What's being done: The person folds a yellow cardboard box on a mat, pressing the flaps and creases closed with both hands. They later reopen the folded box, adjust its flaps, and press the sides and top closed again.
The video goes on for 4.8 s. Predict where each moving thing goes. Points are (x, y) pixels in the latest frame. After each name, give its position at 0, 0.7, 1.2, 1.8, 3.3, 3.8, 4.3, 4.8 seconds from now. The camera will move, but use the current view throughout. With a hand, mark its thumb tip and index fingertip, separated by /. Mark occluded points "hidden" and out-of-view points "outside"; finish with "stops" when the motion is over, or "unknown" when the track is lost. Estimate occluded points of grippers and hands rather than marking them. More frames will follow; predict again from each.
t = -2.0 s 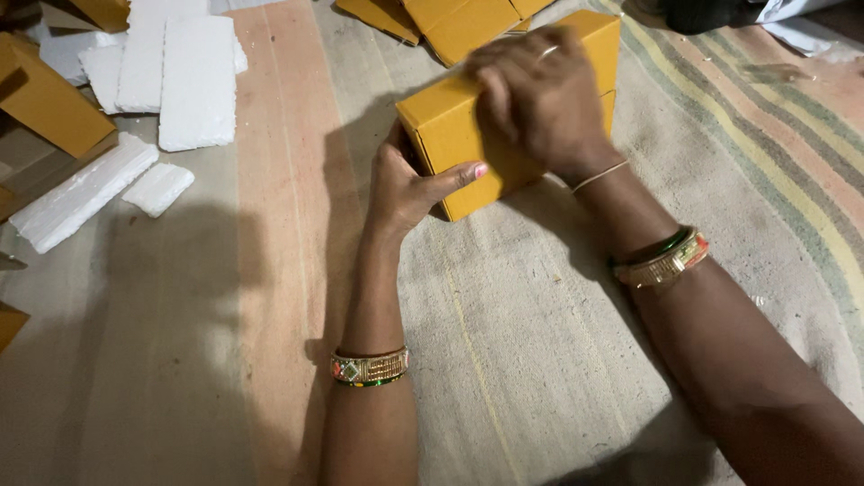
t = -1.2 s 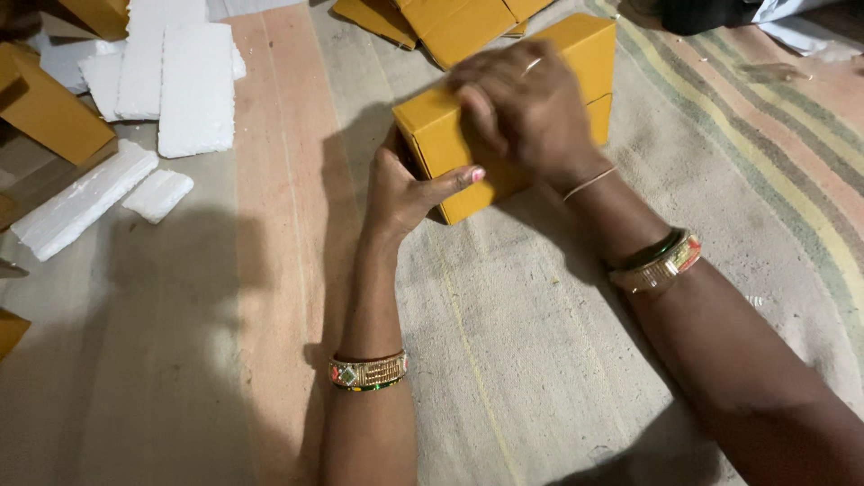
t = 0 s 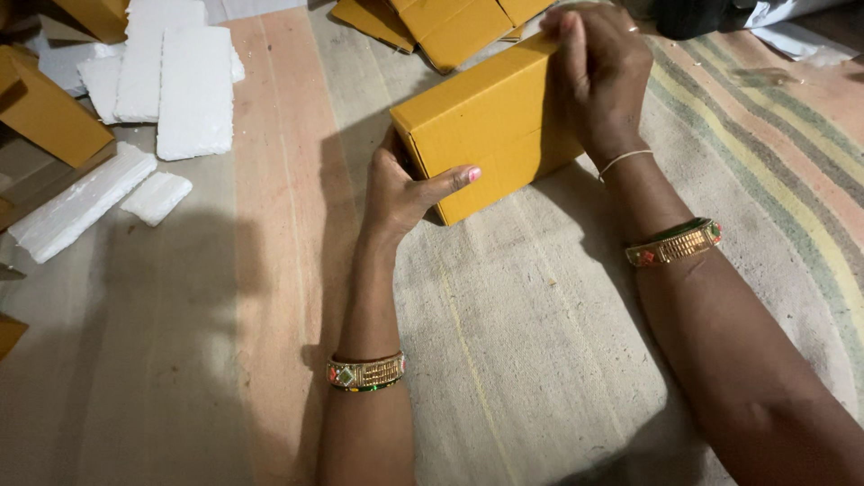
yellow cardboard box: (502, 121) (498, 124) (491, 123) (455, 149) (472, 128) (469, 131) (512, 119) (511, 118)
left hand: (472, 170)/(444, 130) (469, 167)/(446, 126) (551, 194)/(537, 78) (530, 192)/(502, 61) (516, 202)/(464, 68) (514, 190)/(478, 61) (485, 196)/(448, 67) (485, 194)/(445, 71)
right hand: (573, 18)/(555, 16) (626, 11)/(580, 39) (601, 11)/(565, 68) (522, 30)/(515, 81) (554, 13)/(544, 71) (545, 20)/(530, 70) (607, 3)/(579, 42) (596, 7)/(577, 53)

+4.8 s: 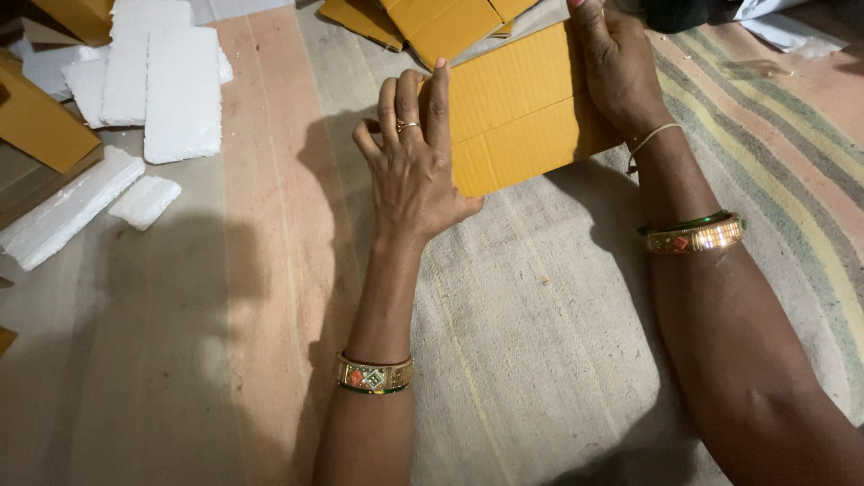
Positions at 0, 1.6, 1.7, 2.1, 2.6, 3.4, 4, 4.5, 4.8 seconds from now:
yellow cardboard box: (450, 23) (450, 23) (450, 23) (415, 24) (410, 37) (399, 63) (461, 75) (456, 94) (457, 107)
left hand: (477, 192)/(434, 68) (380, 131)/(353, 128) (381, 128)/(353, 124) (388, 125)/(362, 119) (393, 116)/(370, 114) (369, 136)/(358, 120) (394, 145)/(390, 139) (307, 130)/(313, 91) (305, 141)/(310, 107)
right hand: (584, 1)/(567, 48) (486, 10)/(489, 27) (492, 18)/(489, 35) outside/(448, 36) unknown

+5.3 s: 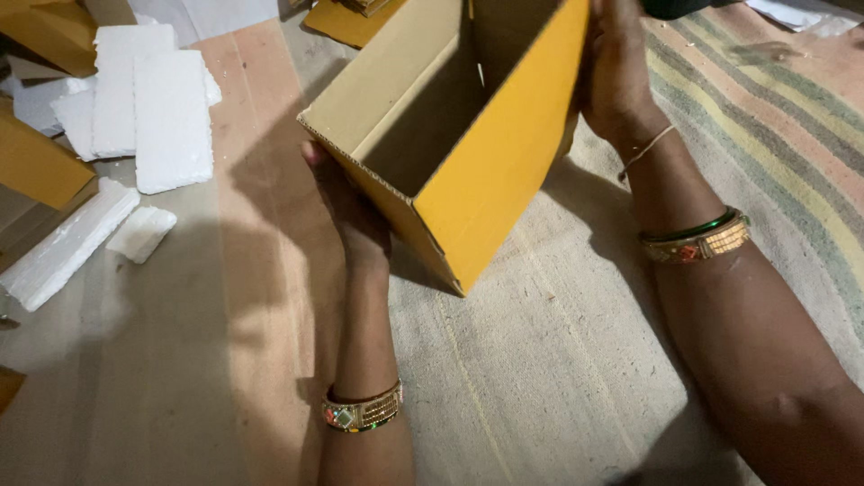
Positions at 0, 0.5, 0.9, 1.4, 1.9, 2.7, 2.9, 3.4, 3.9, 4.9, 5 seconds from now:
yellow cardboard box: (452, 128) (464, 127) (479, 128) (453, 109) (449, 114) (462, 119) (461, 115) (453, 117) (471, 112) (452, 114) (448, 116)
left hand: (315, 154)/(337, 125) (308, 141)/(319, 98) (376, 201)/(330, 106) (340, 144)/(296, 92) (419, 153)/(379, 137) (412, 152)/(380, 158) (416, 156)/(383, 160) (405, 150)/(377, 160) (452, 73)/(444, 38) (312, 107)/(309, 100) (357, 112)/(351, 105)
right hand: outside/(554, 3) outside outside (589, 29)/(566, 32) (581, 25)/(585, 32) outside outside (615, 8)/outside outside (591, 41)/(500, 79) (594, 40)/(500, 80)

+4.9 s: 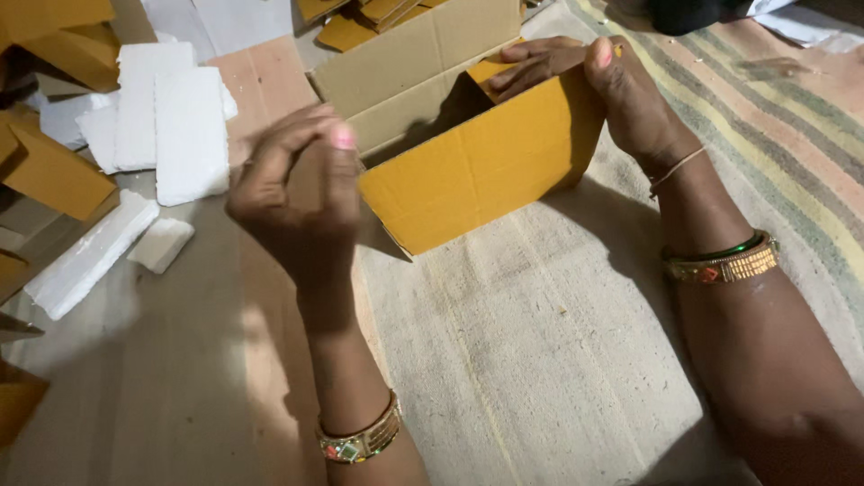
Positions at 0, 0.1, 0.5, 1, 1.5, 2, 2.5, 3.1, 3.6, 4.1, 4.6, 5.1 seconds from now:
left hand: (330, 126)/(327, 119) (374, 131)/(368, 124) (431, 149)/(407, 125) (382, 134)/(332, 99) (394, 147)/(316, 89) (371, 142)/(354, 154) (360, 163)/(361, 160) (370, 167)/(342, 136) (366, 165)/(347, 131) (368, 164)/(346, 134) (370, 164)/(356, 134) (364, 163)/(366, 147)
right hand: (603, 64)/(511, 96) (605, 62)/(511, 97) (591, 65)/(508, 94) (529, 73)/(516, 38) (531, 94)/outside (542, 50)/(527, 44) (547, 53)/(536, 56) (537, 63)/(555, 63) (396, 217)/(385, 139) (495, 104)/(515, 59) (467, 142)/(459, 95) (394, 234)/(379, 150)

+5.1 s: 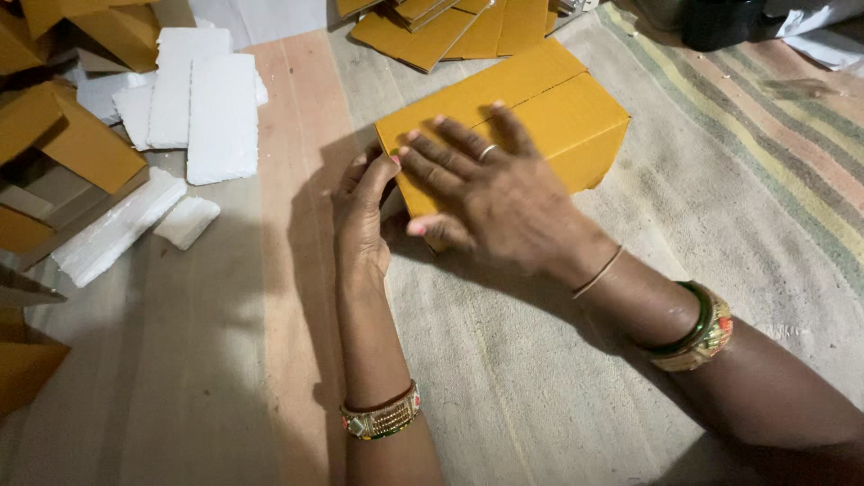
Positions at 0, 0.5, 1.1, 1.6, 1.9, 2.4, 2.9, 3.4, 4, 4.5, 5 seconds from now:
yellow cardboard box: (499, 139) (497, 141) (498, 140) (500, 116) (500, 112) (507, 121) (541, 113) (554, 148) (544, 153) stops
left hand: (392, 155)/(393, 141) (395, 156)/(411, 174) (388, 153)/(399, 160) (393, 164)/(361, 124) (410, 149)/(381, 120) (428, 167)/(388, 125) (512, 217)/(472, 137) (535, 265)/(530, 188) (459, 178)/(445, 131) (445, 152)/(446, 123) (475, 178)/(475, 155)
right hand: (419, 225)/(409, 143) (567, 84)/(562, 55) (584, 67)/(590, 28) (594, 57)/outside (589, 61)/(588, 24) (607, 68)/(596, 16) (662, 67)/(625, 62) (635, 66)/(616, 62) (619, 56)/(587, 96) (631, 74)/(592, 101) (617, 48)/(589, 80)

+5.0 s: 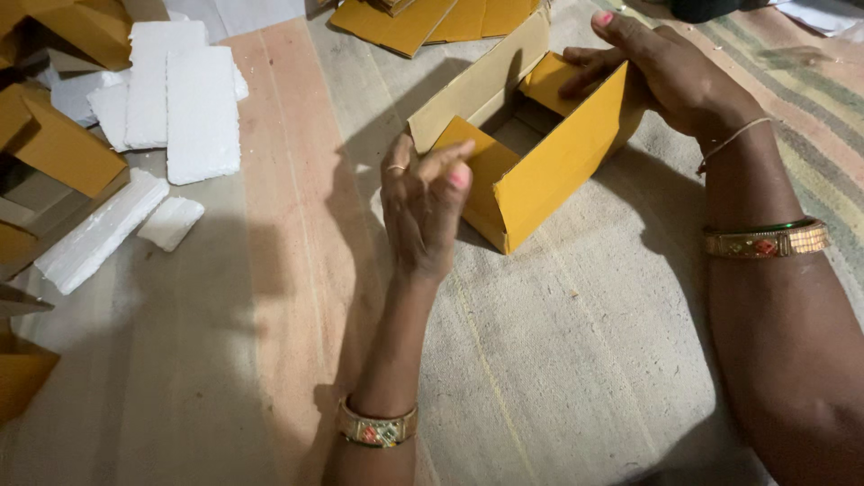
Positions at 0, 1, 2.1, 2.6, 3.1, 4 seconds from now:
yellow cardboard box: (529, 139) (530, 147) (504, 127) (509, 125) (496, 129) (490, 133)
left hand: (461, 164)/(462, 141) (478, 173)/(468, 189) (465, 181)/(438, 151) (459, 180)/(441, 151) (446, 174)/(425, 151) (440, 177)/(424, 150)
right hand: (603, 22)/(577, 58) (578, 48)/(585, 66) (574, 41)/(558, 37) (578, 43)/(557, 35) (442, 154)/(423, 100) (556, 48)/(536, 12)

